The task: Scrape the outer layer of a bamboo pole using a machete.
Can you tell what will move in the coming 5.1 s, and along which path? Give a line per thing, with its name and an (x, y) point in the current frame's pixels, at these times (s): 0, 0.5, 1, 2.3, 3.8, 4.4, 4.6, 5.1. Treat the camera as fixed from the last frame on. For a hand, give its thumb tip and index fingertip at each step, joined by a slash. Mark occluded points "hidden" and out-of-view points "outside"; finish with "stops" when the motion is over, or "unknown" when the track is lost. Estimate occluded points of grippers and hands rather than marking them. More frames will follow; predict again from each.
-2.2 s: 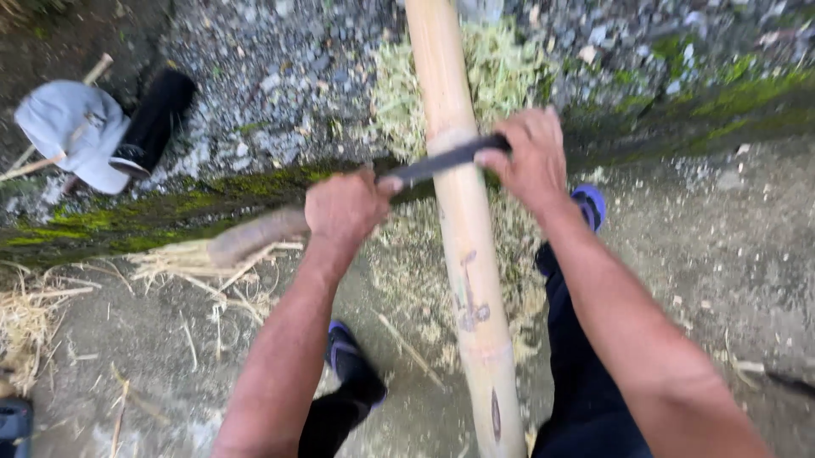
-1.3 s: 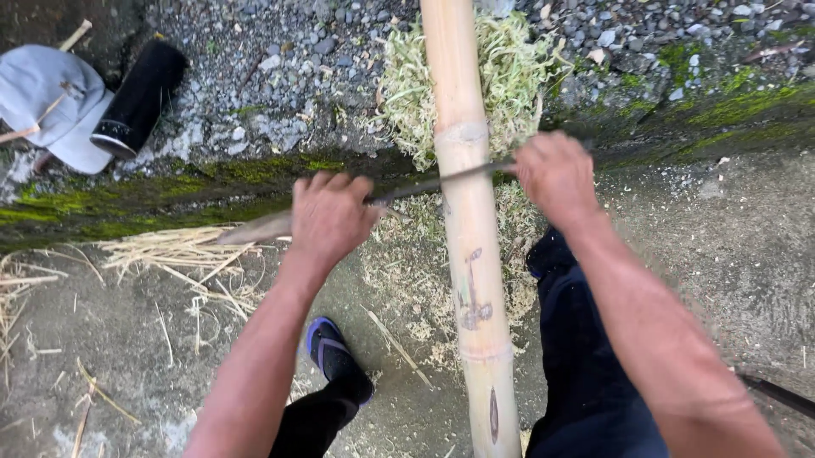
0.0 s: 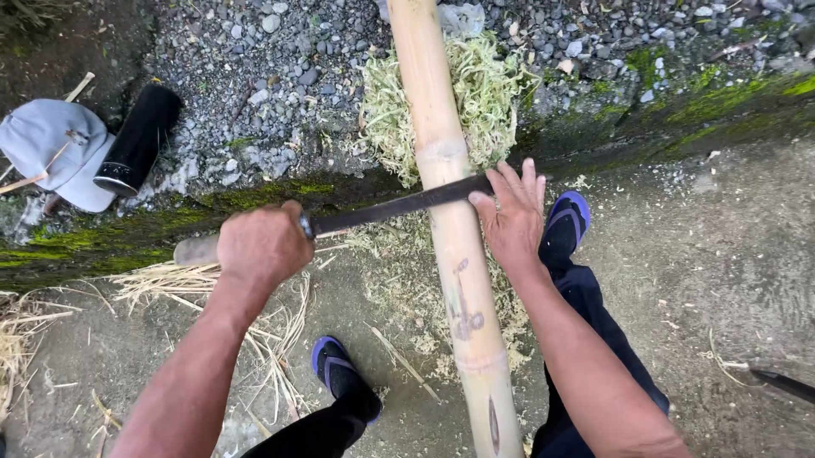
machete with wooden handle: (359, 216) (359, 194) (359, 205) (371, 211) (400, 239) (402, 236) (401, 226) (403, 222)
left hand: (301, 225)/(289, 231) (293, 214)/(287, 218) (295, 222)/(289, 221) (307, 237)/(307, 239) (354, 263)/(353, 261) (358, 261)/(357, 258) (359, 257)/(358, 249) (362, 249)/(362, 248)
right hand: (473, 186)/(489, 161) (465, 170)/(485, 145) (461, 186)/(482, 165) (449, 177)/(469, 152) (471, 210)/(487, 170) (476, 209)/(494, 173) (468, 195)/(490, 160) (474, 188)/(491, 150)

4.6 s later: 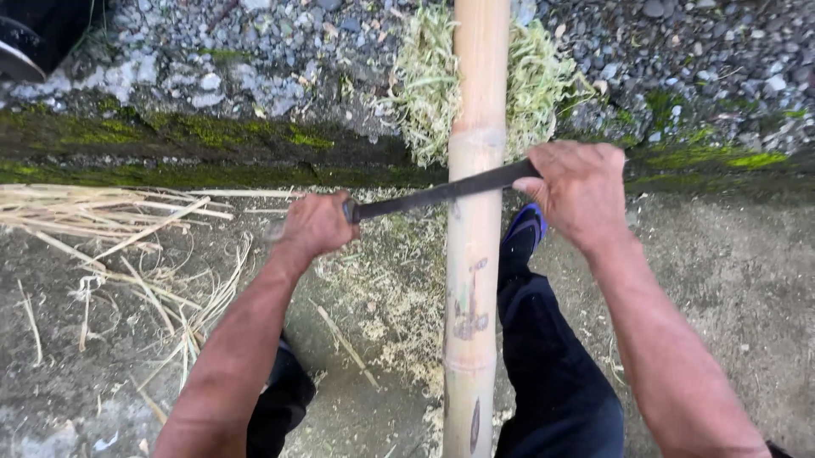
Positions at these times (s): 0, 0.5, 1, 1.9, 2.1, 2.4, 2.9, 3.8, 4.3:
machete with wooden handle: (414, 200) (418, 197) (436, 217) (416, 220) (407, 190) (403, 224) (365, 184) (416, 260) (471, 296)
left hand: (349, 223)/(347, 213) (354, 215)/(351, 214) (369, 241)/(369, 234) (348, 248)/(350, 242) (335, 219)/(337, 211) (333, 235)/(327, 248) (317, 283)/(303, 260) (348, 346)/(338, 326) (388, 353)/(385, 336)
right hand: (513, 186)/(533, 153) (522, 180)/(539, 143) (515, 203)/(540, 164) (498, 201)/(523, 166) (512, 166)/(529, 134) (511, 199)/(523, 172) (529, 157)/(559, 122) (458, 333)/(451, 330) (438, 340)/(491, 289)

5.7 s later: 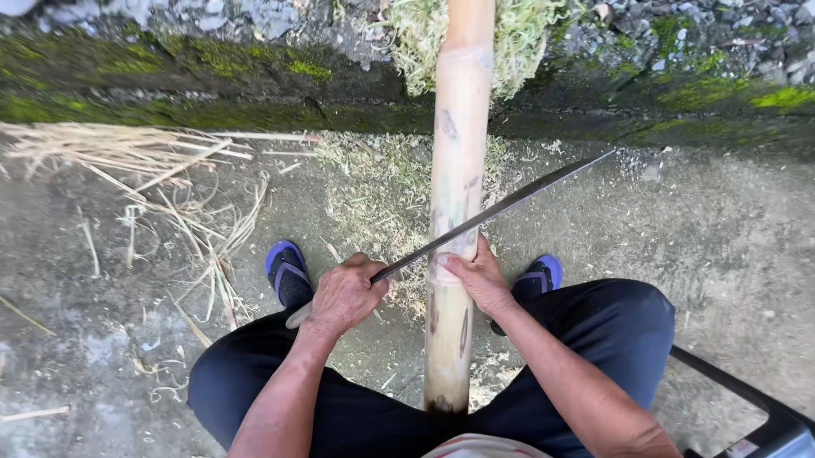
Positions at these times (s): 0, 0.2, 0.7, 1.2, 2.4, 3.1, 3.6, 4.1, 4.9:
machete with wooden handle: (433, 244) (436, 240) (418, 221) (419, 148) (418, 195) (407, 209) (411, 235) (410, 204) (410, 243)
left hand: (382, 278)/(381, 277) (396, 280)/(397, 261) (405, 235)/(387, 238) (416, 158)/(379, 161) (417, 206)/(386, 218) (412, 217)/(381, 227) (413, 241)/(380, 252) (420, 212)/(383, 223) (418, 251)/(385, 269)
right hand: (443, 258)/(456, 233) (486, 250)/(493, 235) (521, 202)/(528, 196) (517, 147)/(531, 130) (513, 190)/(523, 178) (504, 203)/(514, 198) (503, 231)/(517, 221) (505, 205)/(515, 203) (502, 236)/(514, 229)

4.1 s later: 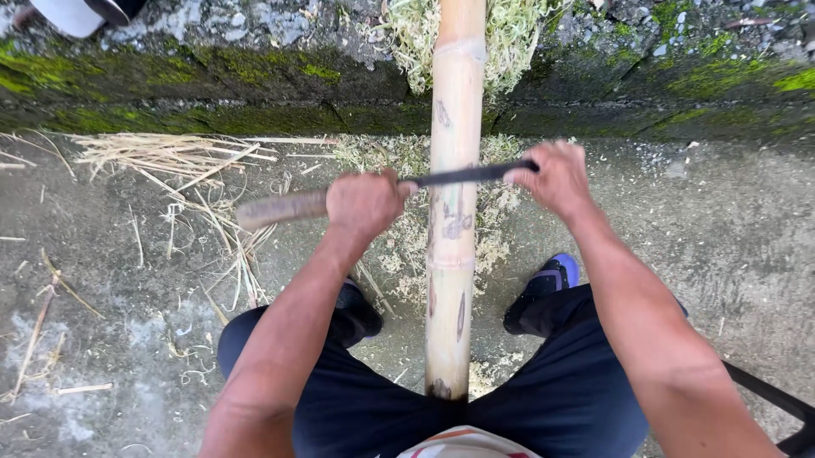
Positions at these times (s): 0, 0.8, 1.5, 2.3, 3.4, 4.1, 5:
machete with wooden handle: (410, 183) (410, 221) (410, 241) (406, 245) (421, 250) (405, 193) (403, 223)
left hand: (415, 187)/(382, 199) (412, 225)/(381, 243) (406, 247)/(380, 252) (406, 236)/(380, 251) (411, 256)/(405, 258) (396, 210)/(386, 218) (403, 227)/(376, 233)
right hand: (506, 188)/(518, 187) (503, 218)/(517, 214) (497, 243)/(514, 234) (491, 239)/(500, 233) (486, 249)/(498, 241) (487, 199)/(502, 196) (494, 221)/(516, 219)

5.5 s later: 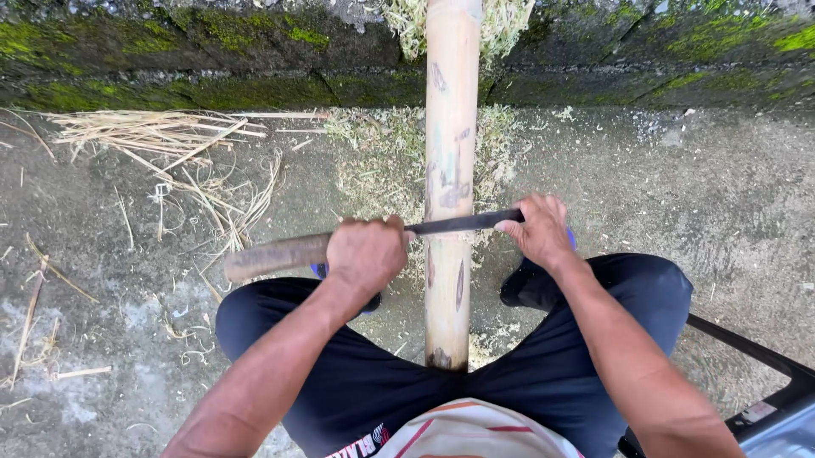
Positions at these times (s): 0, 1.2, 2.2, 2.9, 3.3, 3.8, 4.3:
machete with wooden handle: (410, 229) (430, 212) (442, 235) (430, 177) (378, 185) (352, 210) (376, 230)
bamboo pole: (452, 85) (461, 87) (461, 91) (458, 111) (460, 106) (460, 82) (451, 88)
left hand: (410, 234)/(383, 247) (415, 220)/(406, 225) (418, 248)/(412, 244) (407, 219)/(401, 228) (385, 232)/(384, 235) (380, 286)/(360, 265) (394, 309)/(382, 280)
right hand: (499, 229)/(511, 219) (441, 323)/(457, 285) (441, 306)/(447, 282) (446, 318)/(458, 279) (435, 314)/(455, 278) (438, 294)/(474, 261) (450, 279)/(478, 251)

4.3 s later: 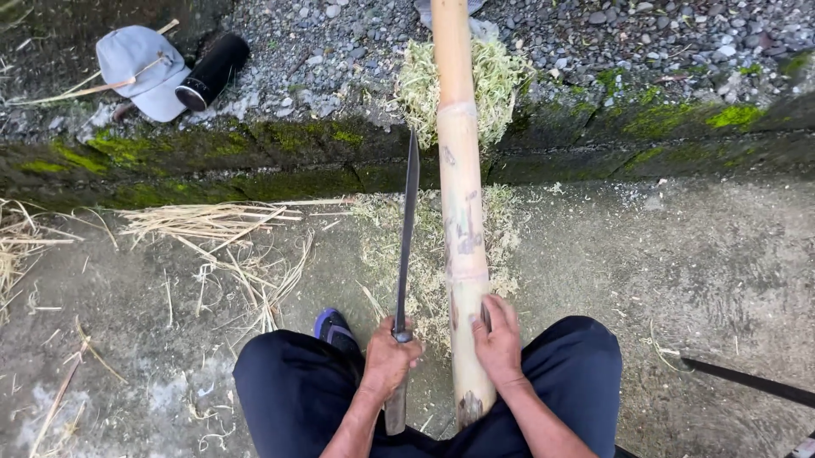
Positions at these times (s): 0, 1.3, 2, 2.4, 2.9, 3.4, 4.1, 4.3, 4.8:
machete with wooden handle: (404, 274) (458, 297) (456, 304) (465, 294) (469, 279) (465, 290) (437, 276) (435, 262) (424, 249)
left hand: (421, 345)/(409, 321) (436, 352)/(417, 327) (429, 349)/(418, 335) (439, 348)/(424, 330) (461, 338)/(434, 315) (442, 335)/(433, 315) (407, 299)/(395, 295) (402, 282)/(396, 269) (420, 250)/(409, 248)
right hand: (471, 319)/(494, 292) (503, 286)/(491, 278) (491, 226)/(515, 218) (495, 275)/(506, 268) (487, 267)/(499, 261) (505, 275)/(509, 266) (545, 207)/(531, 217) (536, 220)/(537, 250) (512, 238)/(522, 230)

